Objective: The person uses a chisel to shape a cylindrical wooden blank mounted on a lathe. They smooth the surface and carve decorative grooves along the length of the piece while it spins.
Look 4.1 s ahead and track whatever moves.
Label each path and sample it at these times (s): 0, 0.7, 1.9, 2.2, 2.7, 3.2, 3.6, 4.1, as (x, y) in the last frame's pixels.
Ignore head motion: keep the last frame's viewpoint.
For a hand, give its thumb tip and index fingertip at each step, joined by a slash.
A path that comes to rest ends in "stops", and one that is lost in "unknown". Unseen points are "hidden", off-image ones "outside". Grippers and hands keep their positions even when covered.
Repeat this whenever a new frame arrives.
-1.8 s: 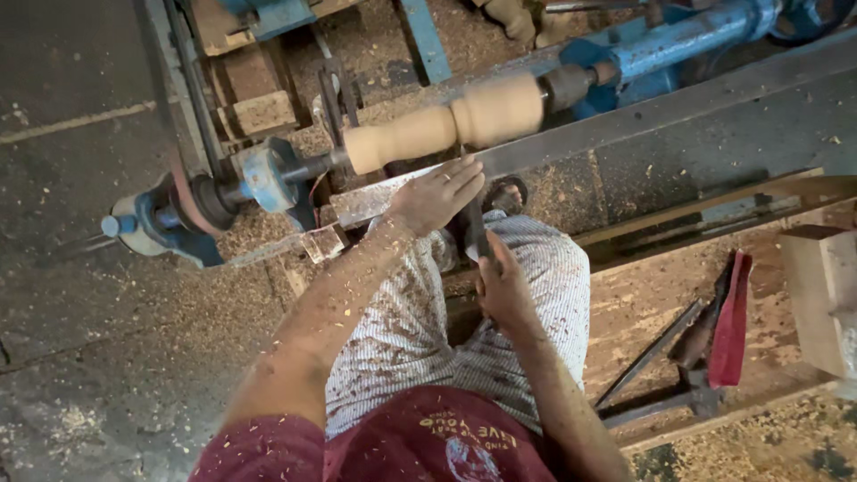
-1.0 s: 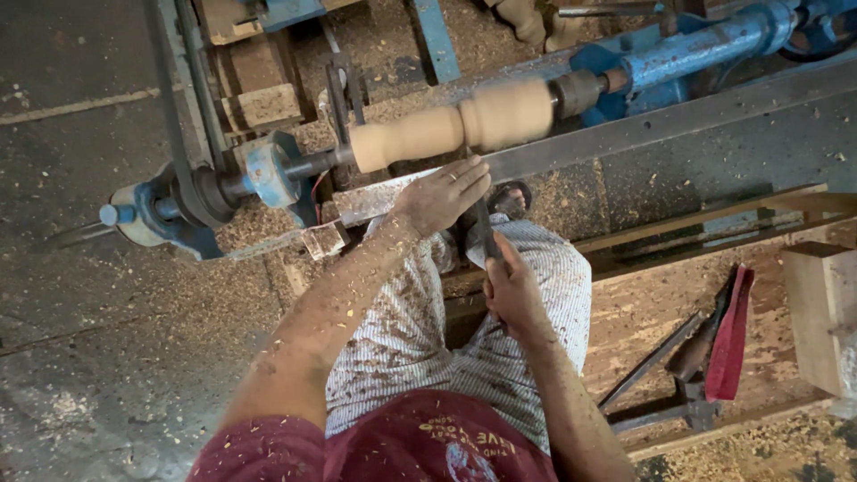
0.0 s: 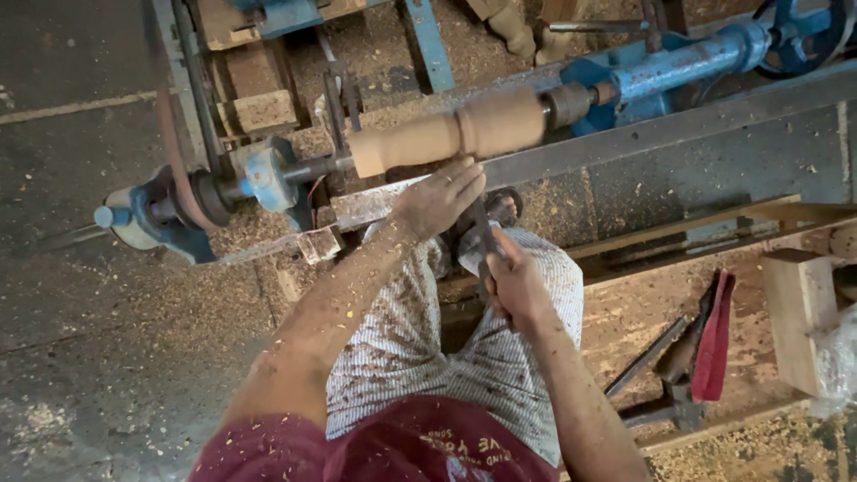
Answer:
dark tapered turning chisel: (485, 240) (486, 248) (474, 249) (475, 246) (481, 246) (489, 242) (493, 243) (499, 229)
left hand: (463, 199)/(478, 178) (461, 215)/(486, 194) (467, 214)/(494, 195) (464, 216)/(492, 195) (462, 214)/(489, 194) (461, 209)/(490, 190) (465, 210)/(491, 189) (461, 208)/(480, 184)
right hand: (490, 259)/(484, 228) (495, 273)/(495, 239) (469, 291)/(471, 268) (473, 284)/(481, 252) (484, 285)/(485, 251) (497, 279)/(495, 246) (500, 274)/(496, 244) (520, 265)/(513, 235)

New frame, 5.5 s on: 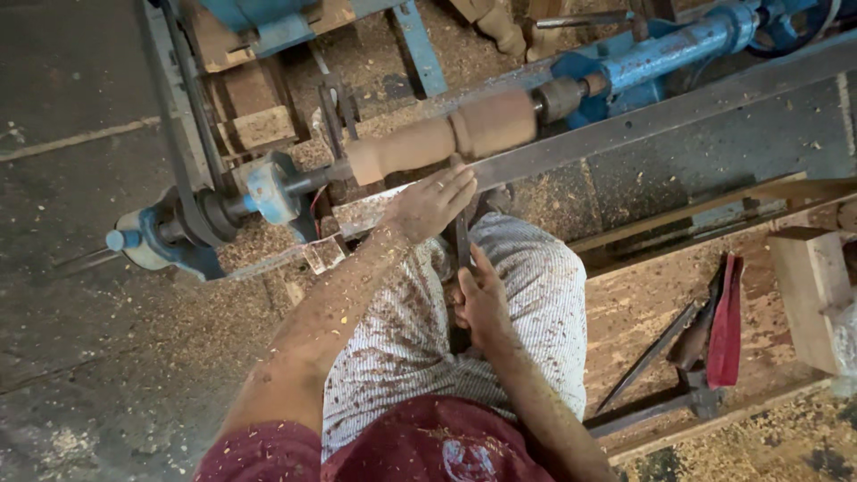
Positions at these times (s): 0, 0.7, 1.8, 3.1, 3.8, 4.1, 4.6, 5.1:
dark tapered turning chisel: (462, 242) (504, 234) (426, 243) (439, 237) (603, 286) (583, 331) (554, 296) (554, 296)
narrow steel turning chisel: (648, 355) (648, 355) (648, 355) (648, 355) (648, 355) (648, 355) (636, 350) (472, 279)
left hand: (454, 205)/(470, 181) (497, 262)/(488, 268) (436, 218)/(449, 187) (433, 210)/(453, 184) (412, 209)/(422, 181) (337, 262)/(334, 233) (279, 306)/(255, 274) (437, 217)/(435, 178)
right hand: (462, 272)/(465, 243) (490, 279)/(490, 269) (416, 266)/(428, 236) (433, 260)/(443, 234) (566, 323)/(585, 302) (570, 356)/(585, 347) (620, 358)/(621, 356) (481, 304)/(480, 282)

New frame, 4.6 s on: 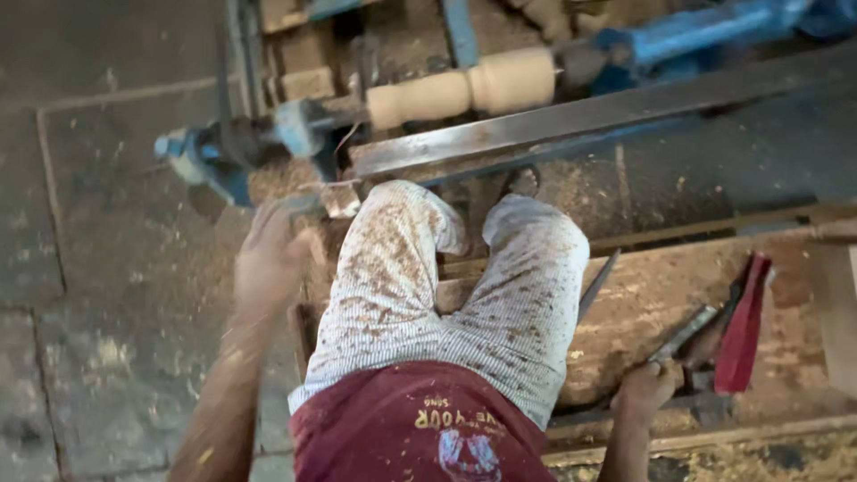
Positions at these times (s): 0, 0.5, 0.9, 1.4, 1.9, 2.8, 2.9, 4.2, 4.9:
narrow steel turning chisel: (669, 348) (506, 246) (450, 195) (448, 191) (448, 191) (444, 190) (443, 189) (461, 197) (478, 187)
left hand: (311, 247)/(293, 215) (470, 184)/(473, 145) (433, 179)/(465, 156) (437, 177)/(469, 150) (438, 179)/(468, 152) (440, 175)/(468, 148) (440, 173)/(468, 147) (447, 176)/(470, 151) (446, 171)/(469, 141)
right hand: (652, 360)/(655, 359) (504, 271)/(506, 251) (441, 225)/(462, 200) (443, 220)/(463, 196) (442, 219)/(462, 195) (436, 213)/(459, 188) (435, 213)/(458, 188) (469, 213)/(455, 211) (477, 206)/(486, 182)

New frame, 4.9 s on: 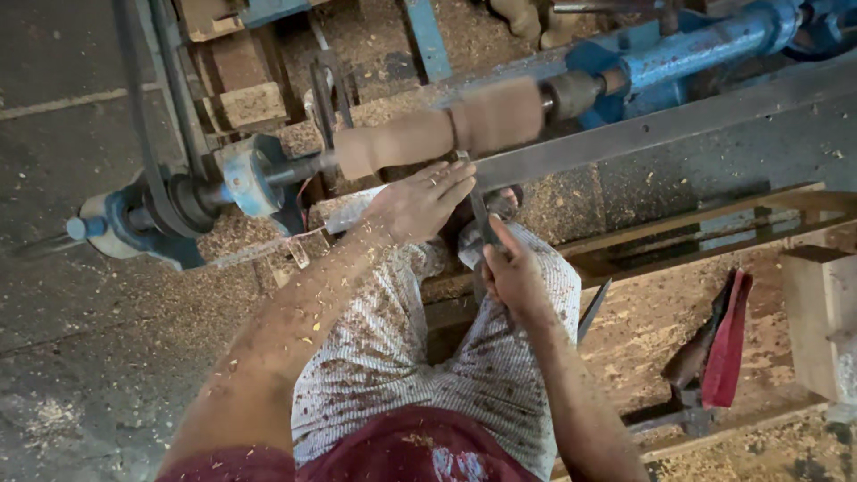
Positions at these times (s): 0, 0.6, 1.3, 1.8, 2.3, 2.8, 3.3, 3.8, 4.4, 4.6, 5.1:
narrow steel turning chisel: (486, 234) (460, 229) (436, 233) (422, 236) (419, 238) (451, 232) (471, 233) (489, 235) (488, 239) (496, 231) (662, 373)
left hand: (445, 210)/(469, 178) (452, 195)/(462, 170) (446, 190)/(454, 171) (444, 189)/(453, 166) (447, 201)/(458, 177) (451, 214)/(463, 172) (450, 222)/(468, 178) (451, 225)/(470, 178) (421, 169)/(423, 126) (407, 188)/(423, 147) (411, 285)/(408, 272)
right hand: (484, 250)/(488, 220) (458, 250)/(470, 218) (430, 247)/(449, 219) (413, 242)/(439, 216) (407, 241)/(435, 220) (449, 248)/(461, 221) (473, 250)/(478, 222) (489, 249)/(491, 221) (489, 243)/(483, 246) (506, 247)/(498, 234) (622, 380)/(648, 360)

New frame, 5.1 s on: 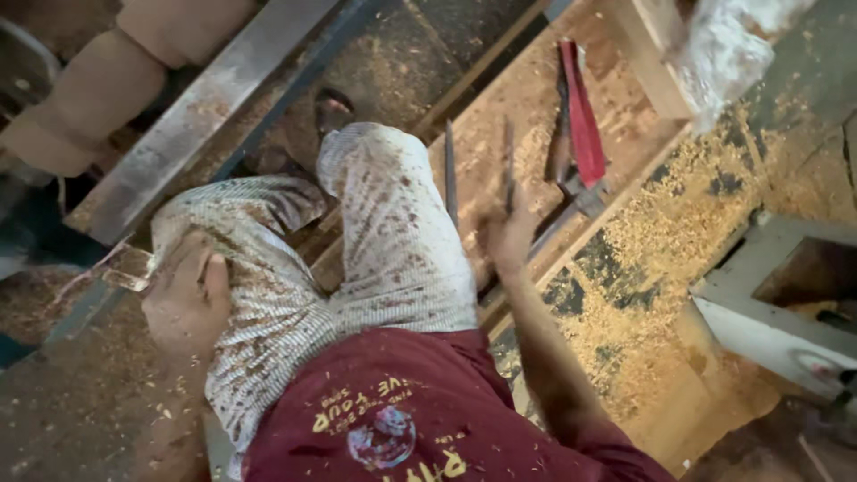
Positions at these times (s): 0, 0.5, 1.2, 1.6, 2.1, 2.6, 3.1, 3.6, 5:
narrow steel turning chisel: (509, 181) (388, 202) stops
wide chisel with wooden handle: (560, 134) (560, 134) (517, 129) (302, 181) (322, 175) (281, 175) (277, 146) (266, 144) (261, 165)
left hand: (216, 255)/(207, 245) (206, 274)/(197, 268) (201, 261)/(190, 243) (229, 233)/(218, 203) (224, 187)/(173, 155) (244, 219)/(224, 181) (211, 211)/(210, 149) (204, 207)/(203, 145) (201, 195)/(192, 139)
right hand: (501, 208)/(511, 176) (532, 200)/(541, 190) (540, 161)/(525, 161) (347, 219)/(337, 177) (362, 219)/(360, 240) (314, 201)/(314, 217) (315, 160)/(309, 145) (308, 163)/(297, 154) (304, 211)/(293, 160)

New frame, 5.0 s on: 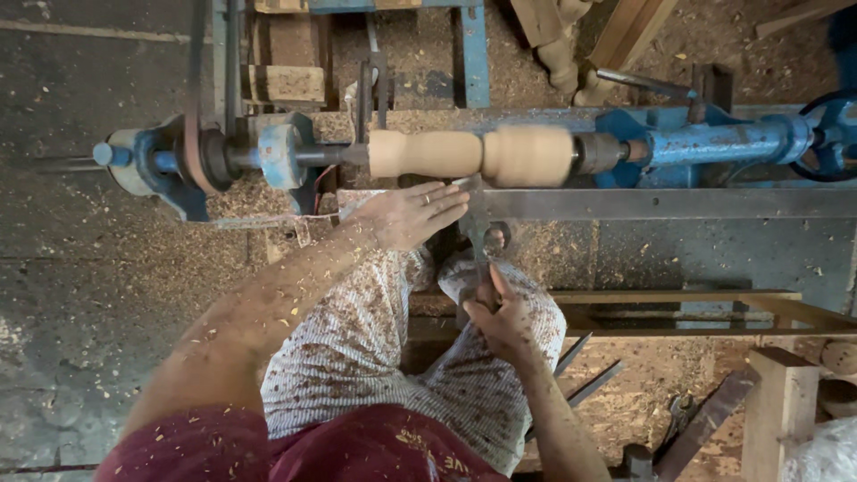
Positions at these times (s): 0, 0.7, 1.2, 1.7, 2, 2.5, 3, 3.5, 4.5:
narrow steel turning chisel: (587, 388) (587, 388) (587, 388) (587, 388) (587, 388) (587, 388) (587, 388) (587, 388) (626, 404)
wide chisel with wooden handle: (479, 254) (468, 256) (464, 254) (456, 254) (458, 254) (472, 256) (493, 252) (554, 302) (638, 404)
left hand: (424, 232)/(460, 201) (425, 228)/(459, 201) (432, 230)/(458, 200) (431, 227)/(454, 196) (426, 229)/(453, 195) (423, 224)/(457, 198) (423, 223)/(462, 203) (461, 190)/(473, 155) (362, 273)/(356, 242)
right hand: (469, 305)/(491, 263) (449, 309)/(480, 262) (437, 308)/(473, 265) (430, 304)/(461, 264) (439, 307)/(468, 264) (465, 306)/(483, 264) (502, 307)/(512, 260) (552, 353)/(567, 316) (587, 396)/(596, 398)

